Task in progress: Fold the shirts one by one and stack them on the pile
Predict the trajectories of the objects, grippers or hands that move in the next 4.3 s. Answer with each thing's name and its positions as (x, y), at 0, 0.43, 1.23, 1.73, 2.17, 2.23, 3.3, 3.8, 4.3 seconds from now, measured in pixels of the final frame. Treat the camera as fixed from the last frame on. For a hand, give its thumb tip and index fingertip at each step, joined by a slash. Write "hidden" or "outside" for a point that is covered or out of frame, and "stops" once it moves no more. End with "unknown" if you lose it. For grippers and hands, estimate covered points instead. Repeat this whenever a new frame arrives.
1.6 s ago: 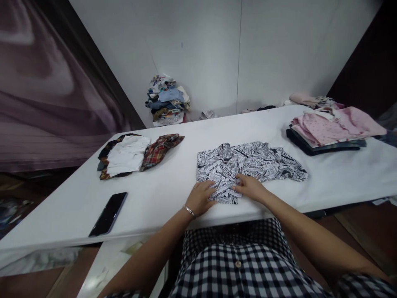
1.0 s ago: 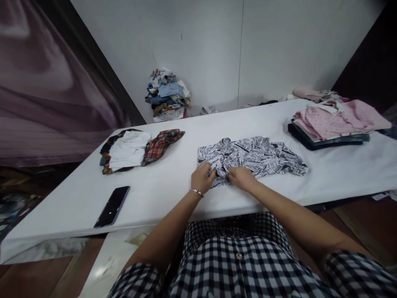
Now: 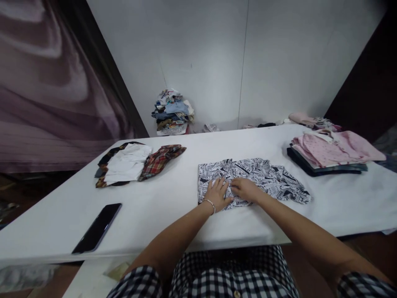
black and white newspaper-print shirt: (248, 178) (249, 180) (250, 178) (250, 181) (248, 180) (247, 181) (225, 186) (238, 187) (236, 186)
left hand: (233, 197)/(229, 181) (233, 198)/(229, 182) (232, 198)/(229, 183) (207, 178)/(202, 175) (207, 177)/(204, 178) (204, 176)/(202, 177) (184, 179)/(183, 179) (225, 168)/(223, 165) (214, 181)/(207, 177)
right hand: (232, 186)/(228, 184) (226, 165)/(222, 158) (225, 179)/(223, 173) (224, 183)/(227, 174) (219, 182)/(223, 173) (216, 184)/(220, 175) (200, 176)/(202, 171) unknown

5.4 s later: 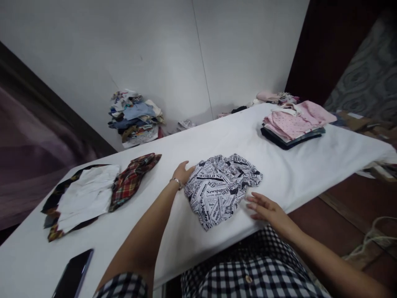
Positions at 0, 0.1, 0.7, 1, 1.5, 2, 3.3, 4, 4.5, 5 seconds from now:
black and white newspaper-print shirt: (221, 187) (221, 187) (218, 187) (212, 165) (218, 195) (219, 195) (219, 190) (219, 195) stops
left hand: (195, 168)/(190, 162) (203, 166)/(196, 160) (207, 165)/(203, 167) (191, 147)/(194, 148) (191, 210)/(195, 209) (194, 220)/(196, 201) (196, 175)/(197, 177) (192, 194)/(191, 188) (191, 196)/(189, 192) (206, 201)/(202, 187)
right hand: (251, 204)/(249, 196) (251, 202)/(248, 198) (226, 196)/(227, 195) (228, 168)/(228, 165) (246, 197)/(239, 196) (245, 183)/(240, 174) (237, 165)/(234, 158) (238, 191)/(228, 175) (241, 199)/(236, 185) (230, 208)/(224, 190)

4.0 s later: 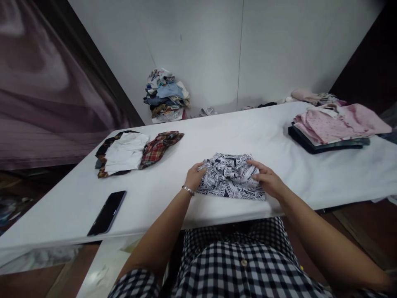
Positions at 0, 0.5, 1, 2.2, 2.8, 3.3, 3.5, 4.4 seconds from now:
left hand: (207, 170)/(206, 166) (205, 172)/(204, 169) (219, 177)/(218, 166) (220, 174)/(216, 165) (213, 162)/(212, 158) (215, 153)/(215, 154) (213, 155)/(213, 157) (199, 161)/(200, 160)
right hand: (250, 176)/(244, 161) (251, 184)/(249, 173) (240, 189)/(237, 173) (224, 179)/(222, 168) (230, 164)/(230, 156) (236, 154)/(233, 149) (235, 155)/(234, 151) (226, 172)/(226, 162)

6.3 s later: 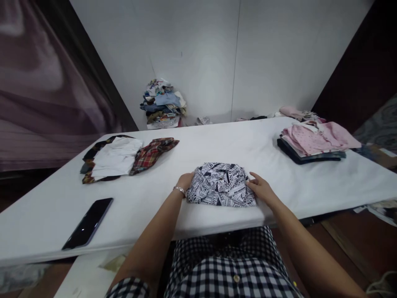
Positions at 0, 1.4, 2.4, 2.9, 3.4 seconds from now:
right hand: (247, 182)/(249, 173) (248, 187)/(249, 178) (241, 176)/(242, 163) (249, 180)/(256, 168) (233, 204)/(225, 207)

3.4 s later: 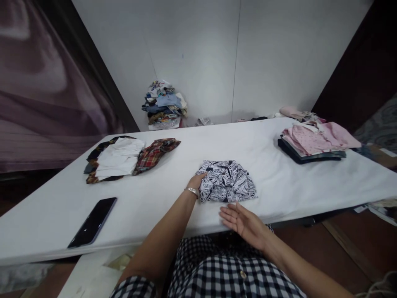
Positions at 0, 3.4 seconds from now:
black and white newspaper-print shirt: (226, 181) (311, 131)
right hand: (234, 202)/(227, 205) (335, 137)/(340, 134)

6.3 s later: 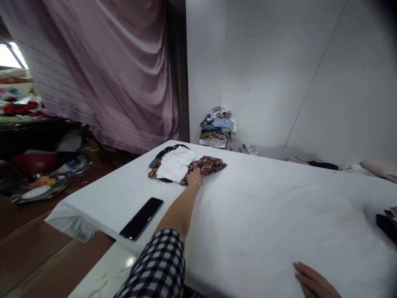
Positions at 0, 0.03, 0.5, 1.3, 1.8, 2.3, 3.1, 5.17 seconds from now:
red plaid shirt: (207, 166) (207, 166) (229, 169) (263, 221) (264, 222) (268, 224) (269, 224) (283, 178)
left hand: (201, 176)/(199, 169) (201, 176)/(200, 170) (223, 175)/(227, 166) (230, 235)/(234, 226) (233, 223)/(229, 215) (237, 223)/(229, 210) (236, 220)/(234, 206) (310, 246)/(297, 212)

